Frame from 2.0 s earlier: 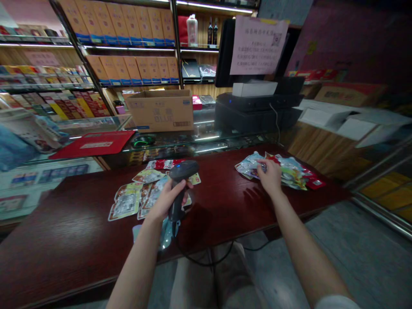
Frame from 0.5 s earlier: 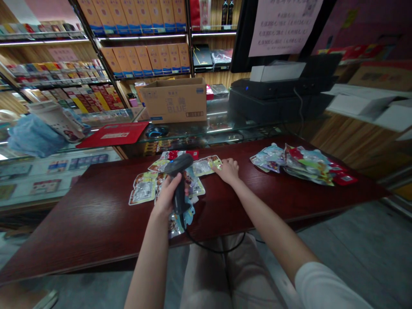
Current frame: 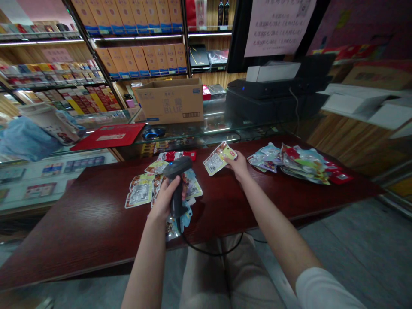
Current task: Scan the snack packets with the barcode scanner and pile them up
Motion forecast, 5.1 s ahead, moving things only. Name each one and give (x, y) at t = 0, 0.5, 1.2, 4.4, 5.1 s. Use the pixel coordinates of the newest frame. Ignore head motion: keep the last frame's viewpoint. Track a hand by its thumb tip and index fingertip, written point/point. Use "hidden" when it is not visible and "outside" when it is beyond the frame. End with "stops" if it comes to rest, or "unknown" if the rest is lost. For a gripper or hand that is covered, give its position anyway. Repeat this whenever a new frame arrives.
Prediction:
black barcode scanner: (177, 178) (192, 177) (210, 176) (199, 170) (159, 168)
yellow snack packet: (220, 158) (244, 146) (256, 149) hidden hidden
left hand: (181, 176)/(182, 182) (200, 177)/(195, 181) (220, 176)/(214, 182) (204, 170)/(203, 174) (163, 164)/(165, 170)
right hand: (224, 158)/(228, 153) (248, 146)/(250, 143) (257, 146)/(258, 144) (288, 132)/(291, 134) (199, 164)/(197, 162)

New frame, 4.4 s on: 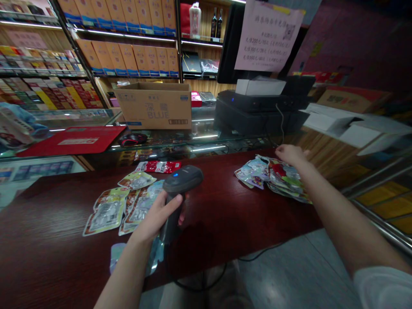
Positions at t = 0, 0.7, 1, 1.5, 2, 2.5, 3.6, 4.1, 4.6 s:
black barcode scanner: (178, 192) (127, 191) (133, 191) (133, 191) (153, 191) (193, 195) (196, 199) (192, 197) (192, 198)
red and white snack packet: (169, 167) (169, 167) (169, 167) (171, 166) (201, 166) (232, 165) (231, 166) (255, 172) (297, 170)
left hand: (183, 195)/(184, 196) (130, 187)/(137, 191) (134, 188)/(140, 193) (135, 188)/(141, 193) (159, 190)/(159, 193) (202, 194)/(199, 197) (203, 201)/(199, 203) (200, 200)/(197, 202) (199, 199)/(197, 202)
right hand: (275, 148)/(278, 150) (183, 177)/(181, 174) (173, 168)/(176, 160) (175, 172)/(180, 165) (203, 163)/(203, 161) (233, 163)/(234, 161) (232, 161)/(232, 161) (252, 166)/(252, 164) (299, 164)/(302, 166)

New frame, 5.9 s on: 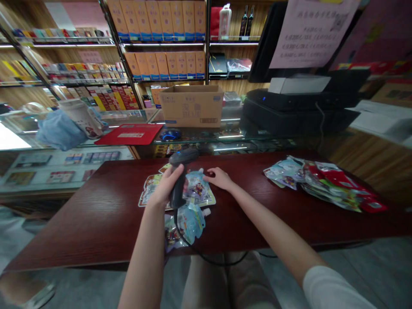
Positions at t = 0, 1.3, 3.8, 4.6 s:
black barcode scanner: (180, 170) (184, 175) (227, 175) (207, 167)
light blue spouted pouch: (196, 185) (228, 160) (322, 170) (327, 173)
left hand: (184, 165)/(186, 172) (190, 174)/(189, 180) (236, 174)/(229, 180) (213, 166)/(212, 171)
right hand: (203, 178)/(206, 172) (230, 158)/(233, 153) (331, 163)/(334, 165) (283, 170)/(283, 163)

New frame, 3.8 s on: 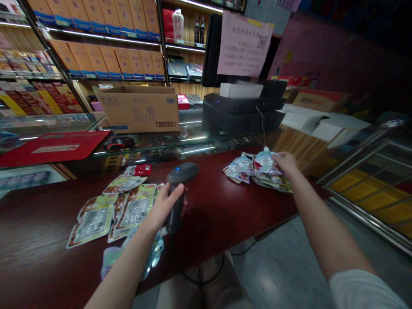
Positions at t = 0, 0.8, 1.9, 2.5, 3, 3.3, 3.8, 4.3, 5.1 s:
black barcode scanner: (179, 185) (152, 181) (115, 216) (104, 270) (83, 298) (96, 288) (149, 237) (176, 207) (195, 192)
light blue spouted pouch: (138, 253) (138, 253) (138, 253) (149, 249) (142, 255) (164, 238) (194, 213) (216, 185) (232, 170)
left hand: (185, 183)/(184, 189) (154, 180)/(161, 184) (112, 219)/(126, 213) (98, 283)/(119, 262) outside/(104, 281) (90, 302)/(113, 272) (151, 244)/(158, 234) (183, 209)/(185, 207) (198, 191)/(205, 199)
right hand: (271, 156)/(274, 157) (235, 168)/(235, 162) (164, 233)/(166, 226) (164, 230)/(167, 223) (169, 220)/(172, 213) (184, 200)/(185, 197) (208, 181)/(208, 184) (220, 168)/(221, 163) (237, 159)/(238, 157)

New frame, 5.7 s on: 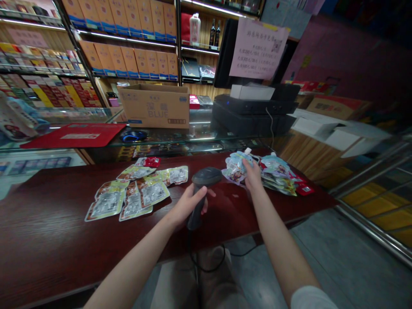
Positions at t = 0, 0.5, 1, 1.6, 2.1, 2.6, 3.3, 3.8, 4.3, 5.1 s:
black barcode scanner: (202, 186) (201, 186) (201, 186) (201, 186) (201, 185) (201, 185) (196, 182) (187, 176) (185, 175) (179, 171)
light blue spouted pouch: (238, 167) (256, 159) (266, 160) (254, 168) (252, 167) (249, 169) (244, 165) stops
yellow snack packet: (174, 175) (174, 175) (174, 175) (174, 175) (174, 175) (174, 175) (174, 175) (174, 175) (175, 169) (199, 170)
left hand: (207, 185)/(213, 194) (206, 185)/(211, 193) (206, 185)/(211, 193) (206, 185)/(210, 193) (207, 185)/(210, 194) (206, 186)/(209, 193) (201, 179)/(203, 186) (191, 174)/(198, 183) (189, 172)/(194, 180) (183, 168)/(188, 177)
right hand: (244, 158)/(244, 157) (264, 154)/(267, 153) (269, 155)/(275, 149) (254, 159)/(254, 159) (243, 167)/(248, 162) (233, 164)/(236, 162) (217, 163)/(219, 156) unknown

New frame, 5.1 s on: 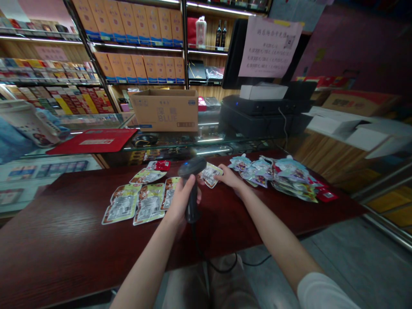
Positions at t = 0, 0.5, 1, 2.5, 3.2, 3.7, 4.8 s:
black barcode scanner: (192, 177) (192, 177) (193, 177) (203, 184) (202, 183) (200, 182) (190, 178)
yellow snack packet: (210, 174) (210, 174) (211, 168) (224, 151) (247, 154) (256, 163) (253, 162)
left hand: (196, 174)/(200, 183) (196, 173)/(199, 182) (197, 174)/(199, 178) (206, 181)/(210, 185) (207, 180)/(210, 187) (204, 179)/(210, 187) (193, 173)/(202, 182)
right hand: (213, 177)/(217, 172) (214, 177)/(217, 173) (216, 173)/(221, 170) (224, 163)/(229, 161) (248, 162)/(253, 153) (249, 163)/(254, 162) (251, 161)/(251, 162)

